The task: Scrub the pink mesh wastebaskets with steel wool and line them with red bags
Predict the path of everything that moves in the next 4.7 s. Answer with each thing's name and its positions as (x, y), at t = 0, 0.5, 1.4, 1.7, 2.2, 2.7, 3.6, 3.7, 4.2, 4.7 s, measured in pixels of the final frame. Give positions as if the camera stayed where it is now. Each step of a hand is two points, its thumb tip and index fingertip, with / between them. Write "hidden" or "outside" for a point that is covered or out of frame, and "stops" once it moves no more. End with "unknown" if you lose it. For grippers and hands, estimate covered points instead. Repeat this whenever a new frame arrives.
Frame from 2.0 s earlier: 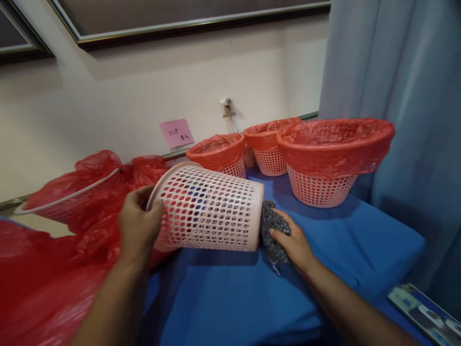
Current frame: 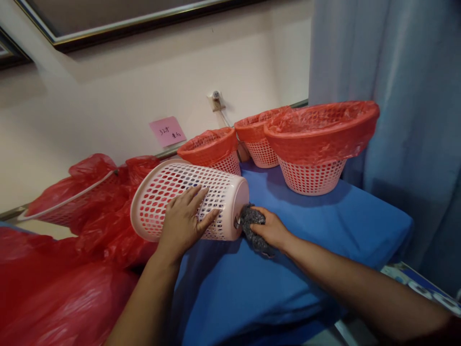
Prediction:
gray steel wool scrubber: (254, 229) (244, 234) (252, 215) (243, 225) (246, 222) (250, 212) (249, 200) (247, 193) (249, 221) (244, 183)
left hand: (217, 209)/(209, 190) (217, 211)/(208, 191) (215, 214)/(205, 195) (214, 215)/(205, 195) (213, 215)/(204, 196) (211, 216)/(203, 197) (212, 215)/(202, 197) (212, 215)/(203, 196) (224, 207)/(213, 182) (231, 202)/(222, 181)
right hand: (253, 225)/(249, 209) (251, 254)/(235, 234) (256, 223)/(250, 208) (248, 243)/(236, 224) (248, 231)/(241, 212) (250, 217)/(245, 205) (247, 202)/(245, 187) (245, 202)/(244, 183) (257, 230)/(242, 218) (246, 191)/(243, 173)

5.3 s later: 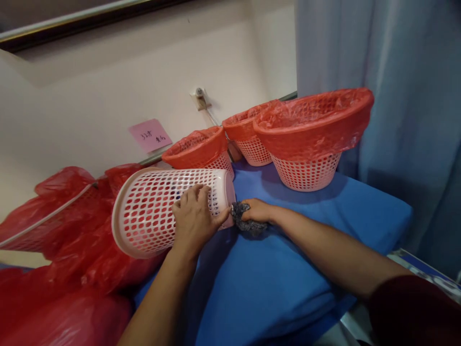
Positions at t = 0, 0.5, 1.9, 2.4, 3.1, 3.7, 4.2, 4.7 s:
unlined pink mesh wastebasket: (173, 209) (172, 210) (165, 215) (163, 217) stops
gray steel wool scrubber: (246, 219) (234, 192) (238, 193) (234, 184) (241, 229) (235, 206) (232, 185) (231, 186)
left hand: (227, 206)/(210, 189) (225, 209)/(210, 191) (222, 217)/(205, 202) (222, 219)/(205, 203) (222, 217)/(204, 204) (221, 218)/(204, 204) stops
right hand: (244, 218)/(238, 213) (234, 200)/(229, 180) (236, 196)/(233, 184) (232, 191)/(231, 173) (240, 230)/(234, 219) (235, 207)/(231, 197) (232, 195)/(227, 180) (232, 192)/(227, 178)

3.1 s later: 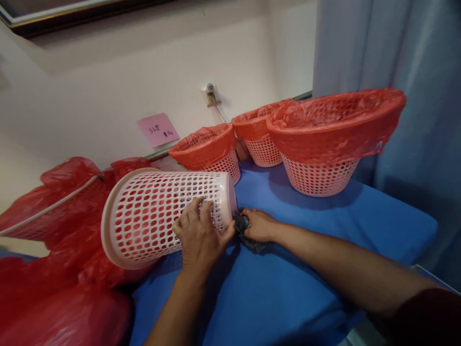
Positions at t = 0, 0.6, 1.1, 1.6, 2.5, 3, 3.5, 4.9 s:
unlined pink mesh wastebasket: (168, 215) (166, 214) (165, 215) (166, 214) (170, 211) (165, 212) (130, 224) (204, 218)
gray steel wool scrubber: (246, 231) (241, 206) (239, 184) (239, 185) (218, 188) (248, 185) (264, 210) (233, 254)
left hand: (229, 218)/(211, 203) (228, 219)/(211, 202) (228, 218)/(211, 203) (225, 217)/(212, 204) (142, 227)/(108, 226) (88, 245)/(103, 262) (146, 301)/(158, 304) (237, 277)/(241, 276)
right hand: (246, 232)/(240, 220) (241, 208)/(237, 197) (239, 194)/(234, 179) (239, 191)/(234, 177) (231, 201)/(214, 185) (242, 187)/(239, 176) (260, 203)/(260, 195) (245, 270)/(226, 251)

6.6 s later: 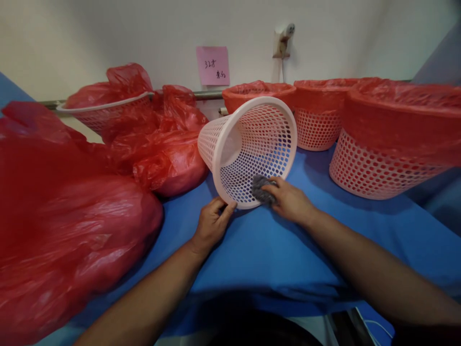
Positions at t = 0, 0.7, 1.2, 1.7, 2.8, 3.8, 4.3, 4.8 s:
gray steel wool scrubber: (263, 189) (280, 175) (280, 177) (285, 171) (286, 174) (286, 168) stops
right hand: (274, 202)/(261, 187) (283, 194)/(274, 178) (285, 194)/(275, 177) (292, 190)/(280, 176) (292, 193)/(279, 177) (289, 190)/(280, 171) (288, 191)/(279, 172) (291, 190)/(282, 172)

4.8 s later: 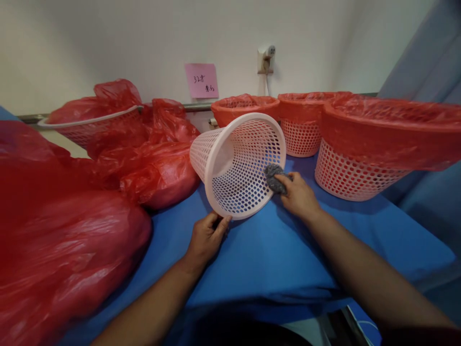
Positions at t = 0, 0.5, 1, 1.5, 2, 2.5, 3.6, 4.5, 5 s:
gray steel wool scrubber: (274, 178) (274, 177) (270, 183) (253, 200) (246, 213) (244, 214) (246, 212) (279, 171) (267, 179)
left hand: (231, 217)/(228, 227) (222, 213)/(220, 226) (233, 218)/(230, 227) (233, 219)/(231, 227) (232, 218)/(231, 227) (236, 220)/(236, 230) (237, 221)/(238, 226) (229, 216)/(227, 223) (230, 216)/(227, 227)
right hand: (281, 197)/(271, 180) (278, 197)/(269, 180) (276, 198)/(266, 181) (266, 212)/(252, 195) (259, 221)/(243, 204) (255, 224)/(239, 210) (257, 223)/(242, 208) (285, 189)/(280, 169) (274, 194)/(265, 175)

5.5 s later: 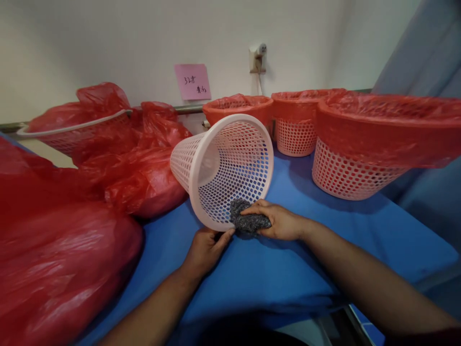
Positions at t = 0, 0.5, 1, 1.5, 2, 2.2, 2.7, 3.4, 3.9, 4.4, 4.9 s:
unlined pink mesh wastebasket: (225, 171) (233, 170) (233, 170) (235, 167) (235, 170) (233, 171) (233, 169) (234, 170) (235, 172) (233, 170) (228, 173)
gray steel wool scrubber: (246, 218) (246, 215) (254, 208) (263, 195) (276, 176) (249, 211) (266, 189) (267, 187) (280, 171) (247, 215) (259, 198)
left hand: (233, 230)/(235, 234) (232, 228)/(233, 230) (230, 230)/(230, 236) (228, 229)/(229, 231) (223, 226)/(222, 235) (226, 227)/(227, 237) (227, 228)/(227, 232) (227, 228)/(230, 233) (222, 226)/(220, 235) (233, 230)/(237, 227) (223, 229)/(221, 239)
right hand: (259, 229)/(241, 213) (258, 227)/(241, 213) (264, 221)/(248, 207) (272, 206)/(260, 191) (279, 195)/(270, 178) (260, 223)/(245, 208) (274, 202)/(262, 188) (273, 202)/(263, 188) (280, 191)/(272, 174) (254, 231)/(239, 212) (269, 211)/(256, 197)

